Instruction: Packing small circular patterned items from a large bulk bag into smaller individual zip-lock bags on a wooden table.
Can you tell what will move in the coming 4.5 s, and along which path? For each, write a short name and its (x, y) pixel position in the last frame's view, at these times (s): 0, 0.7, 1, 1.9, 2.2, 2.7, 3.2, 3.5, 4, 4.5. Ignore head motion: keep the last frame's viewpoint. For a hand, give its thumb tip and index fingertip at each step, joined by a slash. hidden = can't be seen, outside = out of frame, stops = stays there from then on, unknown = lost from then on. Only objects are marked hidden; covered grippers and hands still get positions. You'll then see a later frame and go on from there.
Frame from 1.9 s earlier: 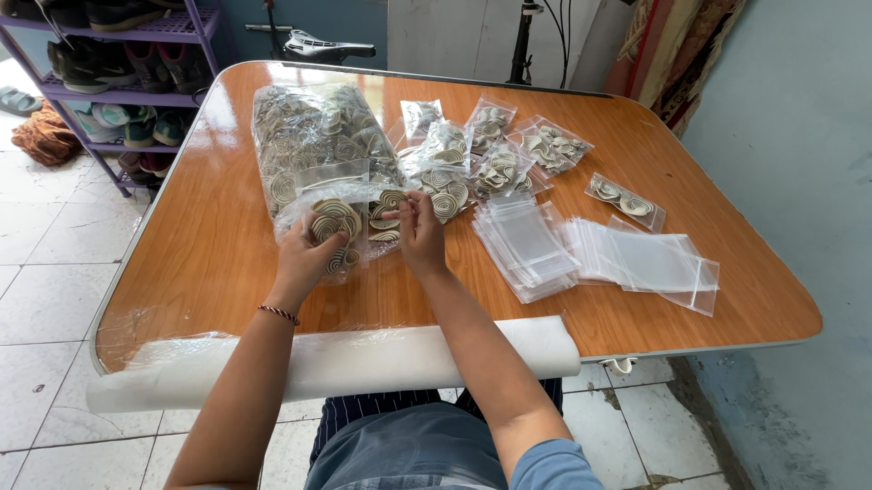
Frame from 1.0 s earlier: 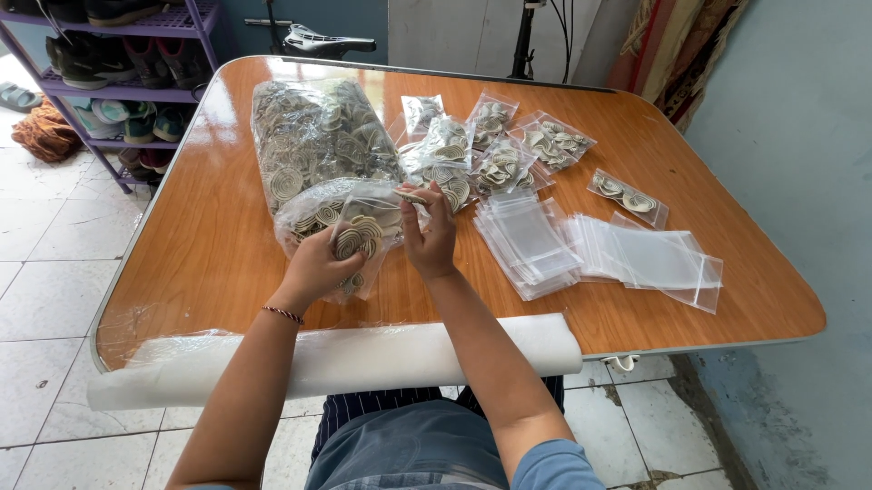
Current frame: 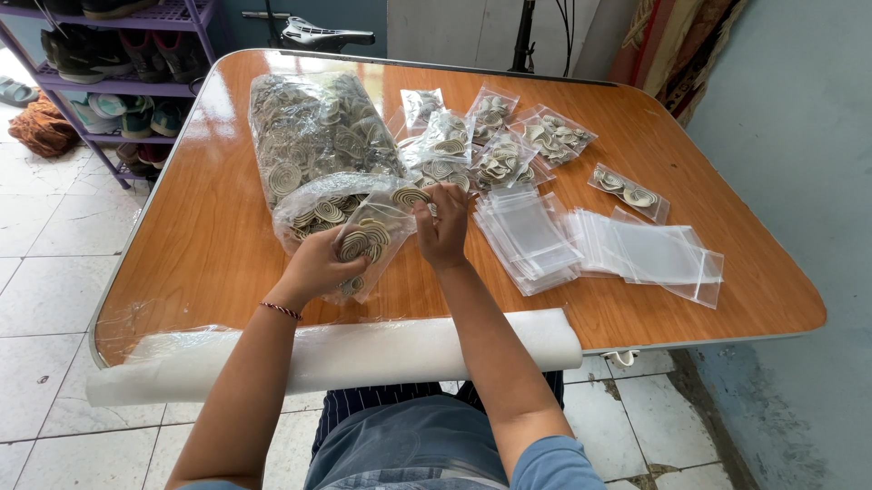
round spiral-patterned cracker: (407, 199) (385, 209) (382, 211) (383, 215) (384, 214) (385, 223) (387, 229) (387, 230) (377, 215) (387, 210)
left hand: (371, 266)/(370, 238) (369, 262)/(367, 233) (370, 261)/(368, 235) (375, 247)/(374, 226) (373, 246)/(377, 229) (371, 247)/(376, 229) (375, 251)/(377, 237) (378, 250)/(379, 238) (379, 243)/(373, 225) (371, 220)/(364, 195)
right hand: (421, 203)/(420, 212) (402, 199)/(406, 194) (396, 202)/(404, 199) (399, 201)/(409, 209) (393, 204)/(401, 205) (393, 207)/(388, 204) (392, 207)/(395, 214) (391, 207)/(394, 214) (395, 202)/(397, 199) (399, 188)/(398, 190)

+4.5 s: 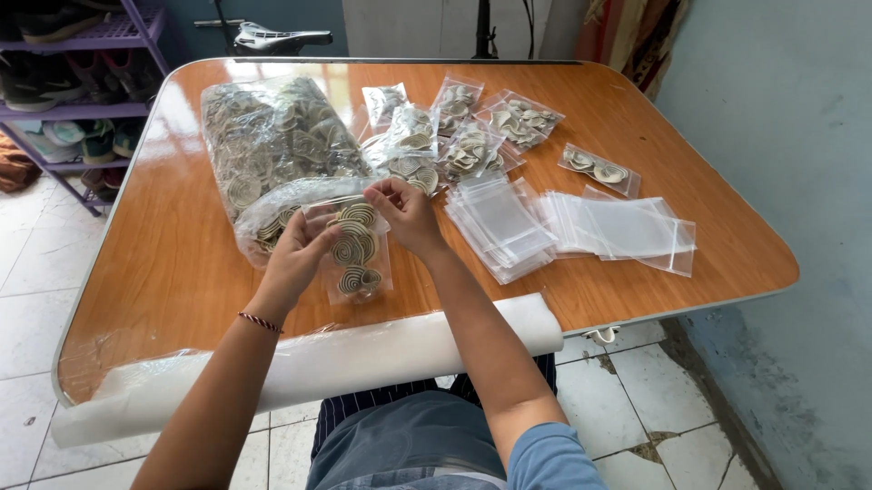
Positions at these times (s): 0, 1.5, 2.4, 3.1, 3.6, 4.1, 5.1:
clear zip-lock bag of spiral crackers: (353, 248) (390, 220) (381, 226) (383, 229) (379, 232) (381, 234) (387, 230)
left hand: (341, 230)/(333, 205) (376, 201)/(370, 195) (377, 204)/(373, 200) (379, 208)/(375, 202) (377, 207)/(377, 201) (372, 207)/(375, 201) (357, 197)/(374, 189)
right hand: (367, 195)/(367, 196) (391, 196)/(395, 193) (383, 205)/(384, 199) (382, 206)/(383, 202) (377, 206)/(378, 202) (373, 212)/(379, 204) (400, 190)/(391, 191)

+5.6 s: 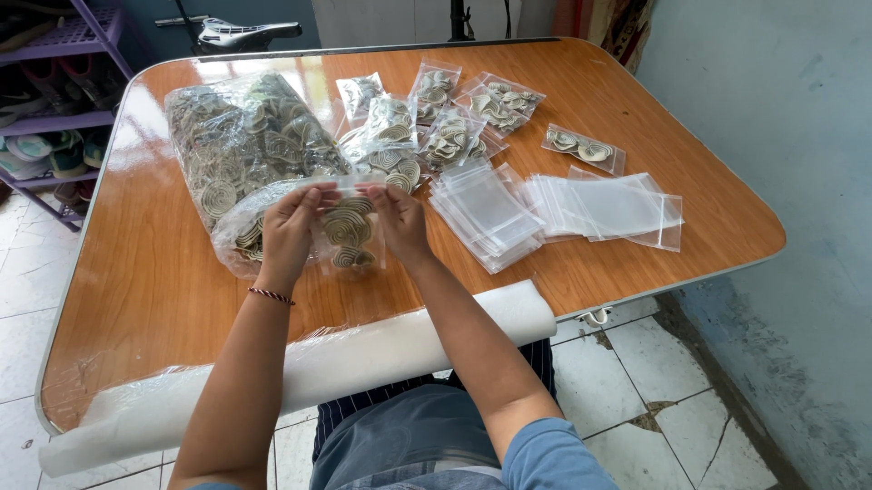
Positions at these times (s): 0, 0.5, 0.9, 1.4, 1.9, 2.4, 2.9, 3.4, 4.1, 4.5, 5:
clear zip-lock bag of spiral crackers: (349, 227) (323, 193) (394, 139) (378, 159) (382, 176) (386, 197) stops
empty clear zip-lock bag: (488, 210) (488, 210) (488, 210) (488, 210) (488, 210) (488, 204) (483, 195) (355, 182) (365, 170) (356, 146) (341, 163)
left hand: (318, 188)/(335, 181) (262, 177)/(268, 159) (274, 180)/(269, 157) (269, 180)/(271, 158) (273, 181)/(274, 158) (276, 180)/(275, 157) (275, 179)/(275, 158) (318, 194)/(294, 157) (309, 188)/(304, 184) (309, 183)/(304, 184) (346, 202)/(339, 204)
right hand: (366, 188)/(355, 195) (365, 223)/(360, 203) (423, 165)/(434, 159) (379, 203)/(430, 154) (408, 188)/(413, 160) (442, 208)/(444, 180) (453, 188)/(441, 163) (398, 183)/(381, 173) (424, 168)/(448, 151) (359, 197)/(368, 181) (346, 214)/(348, 195)

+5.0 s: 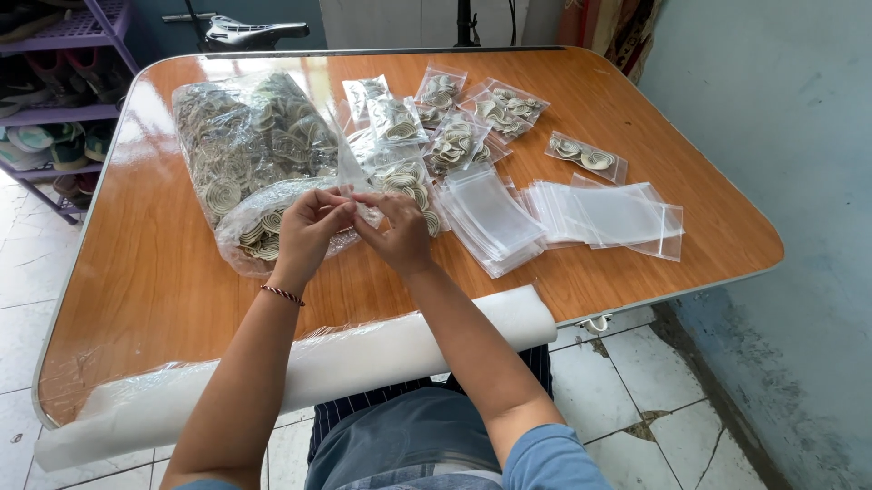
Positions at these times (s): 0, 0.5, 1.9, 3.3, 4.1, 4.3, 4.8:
empty clear zip-lock bag: (352, 166) (356, 168) (389, 167) (398, 156) (387, 173) stops
left hand: (353, 205)/(346, 207) (356, 207)/(347, 202) (346, 210)/(341, 184) (361, 209)/(355, 178) (359, 213)/(348, 184) stops
right hand: (353, 216)/(355, 197) (351, 218)/(349, 198) (356, 213)/(353, 208) (399, 189)/(391, 186) (353, 215)/(360, 190) (356, 216)/(360, 191) (360, 217)/(360, 191)

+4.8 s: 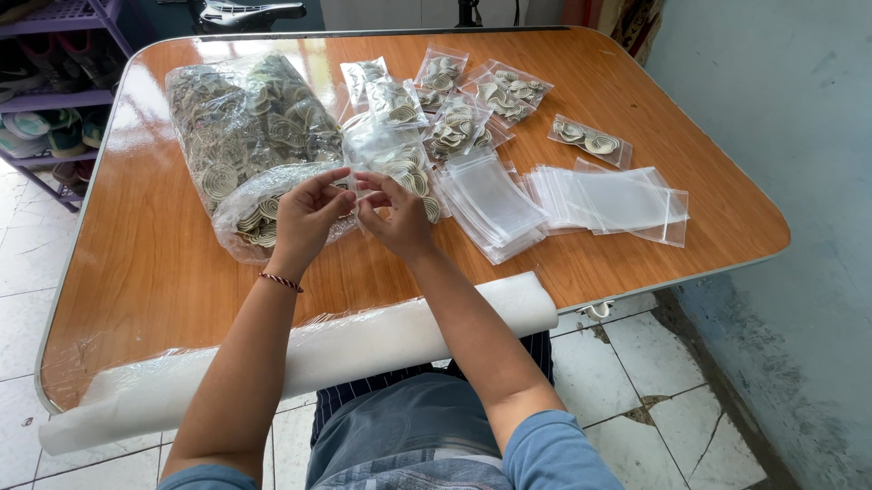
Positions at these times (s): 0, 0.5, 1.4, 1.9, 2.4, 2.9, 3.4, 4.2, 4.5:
empty clear zip-lock bag: (377, 157) (381, 157) (348, 151) (333, 145) (303, 143) (303, 137) (346, 142) (366, 154) (374, 151)
left hand: (354, 196)/(347, 169) (365, 205)/(360, 183) (360, 202)/(337, 163) (348, 200)/(320, 145) (310, 182)/(273, 140) (330, 187)/(281, 142) (366, 196)/(312, 145) (309, 175)/(309, 171) (323, 177)/(310, 161)
right hand: (358, 203)/(357, 176) (352, 204)/(362, 174) (360, 195)/(342, 167) (353, 198)/(334, 182) (336, 220)/(323, 210) (349, 206)/(331, 178) (390, 176)/(382, 173) (407, 171)/(422, 153) (408, 172)/(440, 154)

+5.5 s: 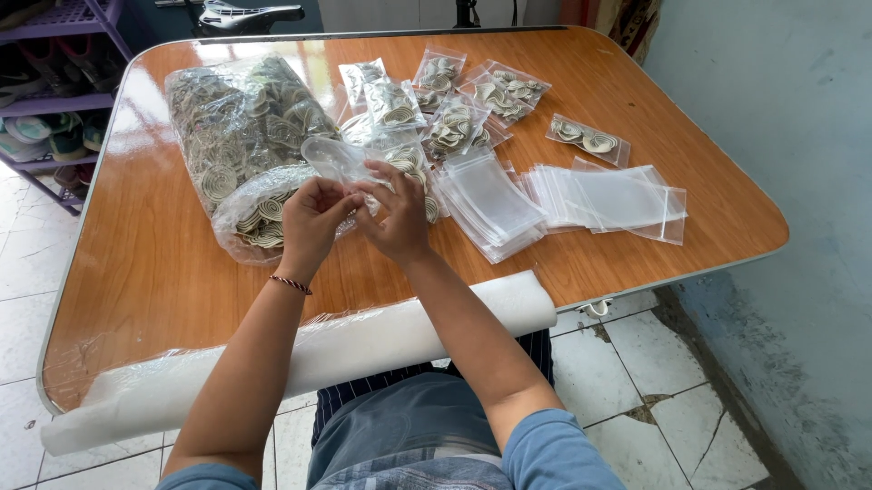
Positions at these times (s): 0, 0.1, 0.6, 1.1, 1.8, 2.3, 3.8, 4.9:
empty clear zip-lock bag: (343, 165) (344, 164) (345, 161) (357, 148) (351, 157) (343, 166) (337, 171) (346, 172)
left hand: (364, 196)/(347, 192) (365, 195)/(348, 191) (348, 194)/(337, 187) (305, 170)/(295, 175) (302, 167)/(291, 170) (289, 166)/(281, 166) (287, 165)/(278, 168) (276, 158)/(288, 168)
right hand: (358, 206)/(355, 191) (366, 198)/(359, 187) (356, 196)/(359, 181) (409, 170)/(414, 175) (407, 167)/(427, 165) (390, 180)/(398, 185) (398, 178)/(382, 182) (405, 178)/(387, 188)

